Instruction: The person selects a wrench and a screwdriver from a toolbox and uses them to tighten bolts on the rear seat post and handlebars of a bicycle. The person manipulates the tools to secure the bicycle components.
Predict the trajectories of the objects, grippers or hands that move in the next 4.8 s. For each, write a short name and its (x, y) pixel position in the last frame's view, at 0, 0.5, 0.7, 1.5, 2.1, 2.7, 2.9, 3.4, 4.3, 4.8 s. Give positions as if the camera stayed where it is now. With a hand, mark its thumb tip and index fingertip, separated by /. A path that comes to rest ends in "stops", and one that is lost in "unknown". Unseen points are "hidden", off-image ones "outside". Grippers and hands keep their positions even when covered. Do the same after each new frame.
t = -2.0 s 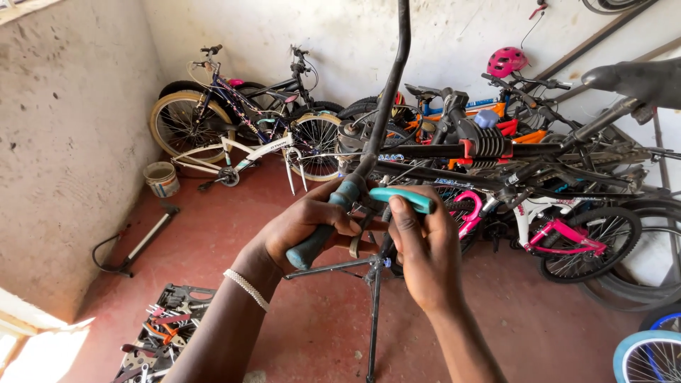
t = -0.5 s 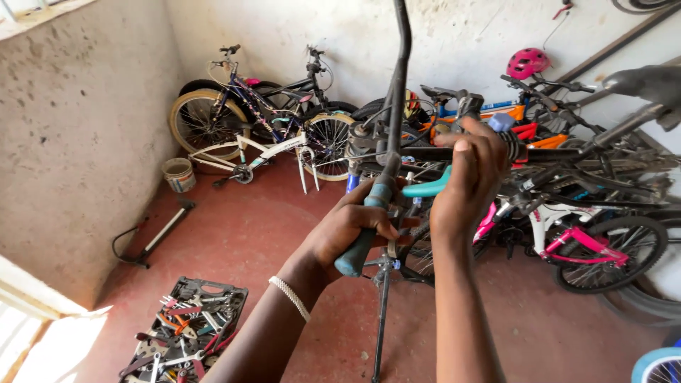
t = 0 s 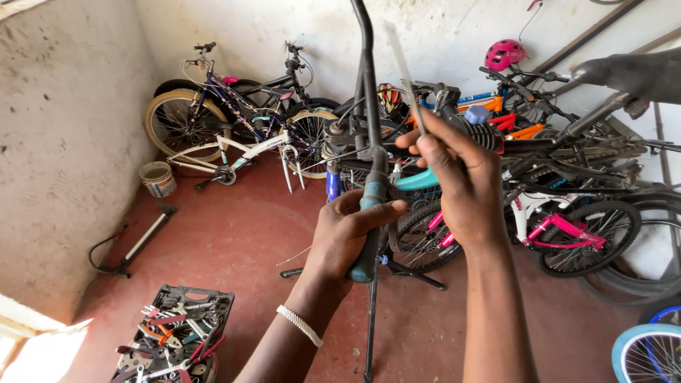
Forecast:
teal T-handle hex wrench: (424, 177) (444, 193) (443, 189) (433, 171) (445, 172) (439, 147) (438, 151) (449, 159) (434, 157) (429, 161)
teal rubber handlebar grip: (368, 232) (367, 231) (368, 230) (370, 230) (375, 232) (388, 231) (387, 232) (390, 232) (380, 230) (377, 230)
bicycle brake lever: (394, 218) (394, 221) (398, 222) (415, 219) (412, 211) (428, 206) (425, 205) (425, 204) (424, 204) (417, 209)
black bicycle handlebar: (370, 85) (385, 96) (388, 85) (385, 81) (382, 62) (379, 62) (377, 59) (374, 58) (382, 61) (376, 62)
left hand: (413, 206)/(396, 197) (406, 197)/(399, 198) (406, 202)/(401, 202) (411, 207)/(403, 179) (411, 199)/(402, 175) (420, 195)/(413, 172) (419, 197)/(412, 174) (421, 195)/(415, 174) (416, 197)/(411, 179) (408, 191)/(405, 187)
right hand: (423, 141)/(414, 109) (440, 215)/(435, 221) (441, 208)/(451, 190) (464, 147)/(428, 160) (438, 187)/(429, 167) (452, 137)/(432, 112) (451, 145)/(418, 132) (430, 168)/(441, 167) (431, 119)/(459, 150) (436, 123)/(444, 114)

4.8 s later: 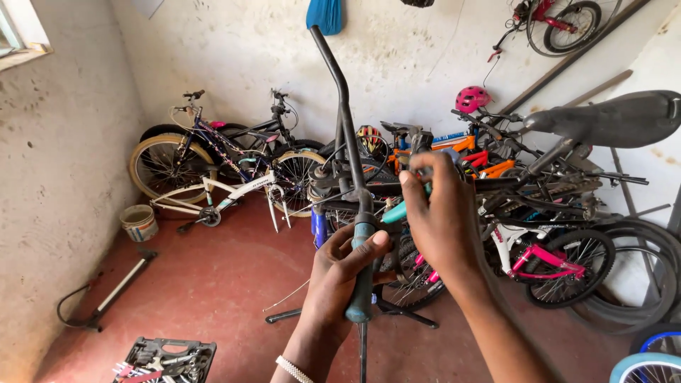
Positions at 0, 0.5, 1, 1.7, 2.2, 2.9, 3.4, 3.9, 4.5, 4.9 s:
teal T-handle hex wrench: (402, 207) (397, 194) (342, 222) (335, 158) (354, 147) (356, 143) (359, 144) (353, 142) stops
teal rubber handlebar grip: (361, 272) (357, 269) (387, 262) stops
bicycle brake lever: (394, 253) (393, 251) (386, 253) (377, 256) (409, 193) (417, 187) (413, 208) (414, 187) stops
black bicycle handlebar: (348, 128) (351, 131) (352, 128) (350, 133) (351, 133) (360, 137) (362, 128) (358, 136) (352, 134) (352, 138)
left hand: (384, 237)/(382, 232) (377, 235)/(371, 219) (333, 179)/(347, 184) (376, 175)/(364, 185) (386, 151)/(378, 176) (386, 154)/(380, 173) (386, 156)/(386, 179) (383, 154)/(377, 171) (383, 156)/(370, 168) (381, 163)/(370, 171)
right hand: (405, 174)/(412, 166) (396, 155)/(391, 155) (352, 204)/(338, 191) (377, 198)/(364, 226) (396, 192)/(400, 212) (401, 185)/(411, 210) (409, 186)/(402, 204) (401, 189)/(405, 202) (400, 187)/(406, 193) (395, 195)/(412, 210)

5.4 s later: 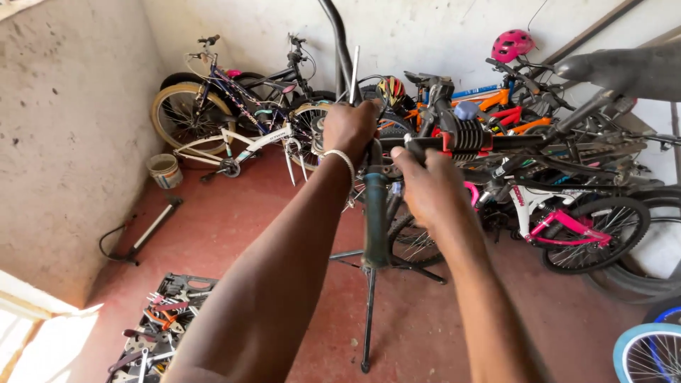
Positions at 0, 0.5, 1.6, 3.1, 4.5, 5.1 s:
teal rubber handlebar grip: (376, 219) (376, 219) (391, 217) (430, 202) (403, 235) (384, 248)
bicycle brake lever: (414, 151) (413, 153) (399, 185) (404, 183) (370, 204) (364, 226)
left hand: (383, 109)/(377, 127) (380, 118)/(375, 126) (375, 115)/(370, 121) (388, 103)/(376, 108) (386, 105)/(368, 114) (391, 107)/(364, 119)
right hand: (392, 151)/(401, 175) (392, 155)/(402, 173) (412, 190)/(367, 203) (374, 151)/(392, 137) (381, 189)/(371, 184) (354, 215)/(352, 205)

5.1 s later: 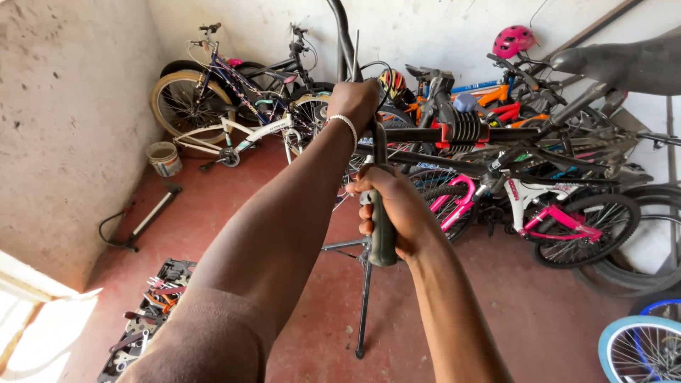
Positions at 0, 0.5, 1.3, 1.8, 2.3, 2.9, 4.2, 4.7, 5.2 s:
teal T-handle hex wrench: (354, 70) (356, 69) (379, 90) (368, 91) (372, 88) (367, 86) (362, 161) stops
teal rubber handlebar grip: (382, 223) (412, 212) (423, 208) (407, 220) (399, 223) (398, 218) (403, 245) (390, 253) (400, 286)
bicycle brake lever: (365, 197) (377, 187) (392, 179) (383, 183) (382, 190) (382, 184) (390, 210) (383, 225) (375, 243)
black bicycle handlebar: (353, 69) (356, 69) (359, 81) (361, 82) (359, 80) (363, 80) (354, 81) stops
left hand: (392, 89)/(367, 102) (387, 78)/(382, 94) (418, 96)/(398, 115) (394, 104)/(388, 115) (392, 103)/(386, 119) (395, 91)/(385, 110) (393, 115)/(388, 117) (386, 114)/(382, 115) (387, 113)/(387, 114)
right hand: (356, 186)/(354, 178) (380, 150)/(376, 170) (375, 158)/(376, 168) (366, 170)/(373, 176) (367, 188)/(375, 194) (367, 161)/(369, 156) (376, 200)/(382, 182) (381, 204)/(389, 186) (397, 218)/(395, 205)

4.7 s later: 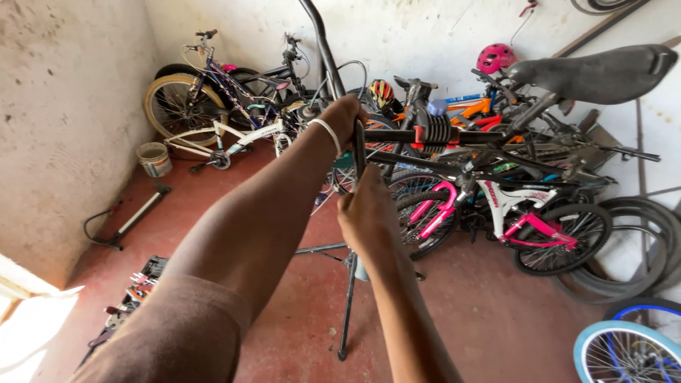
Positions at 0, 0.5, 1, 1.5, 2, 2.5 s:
teal T-handle hex wrench: (343, 160) (345, 156) (344, 154) (361, 146) (355, 149) (351, 147)
teal rubber handlebar grip: (362, 239) (364, 261) (366, 302) (369, 343) (387, 269) hidden
bicycle brake lever: (352, 209) (342, 223) (338, 275) (334, 326) (378, 236) hidden
left hand: (367, 118)/(362, 118) (367, 117)/(367, 118) (368, 118)/(369, 119) (365, 92)/(364, 98) (368, 111)/(361, 104) (364, 106)/(363, 101)
right hand: (354, 194)/(362, 179) (361, 201)/(361, 191) (361, 198)/(373, 186) (368, 298)/(352, 304) (379, 192)/(385, 201) (377, 177)/(387, 202)

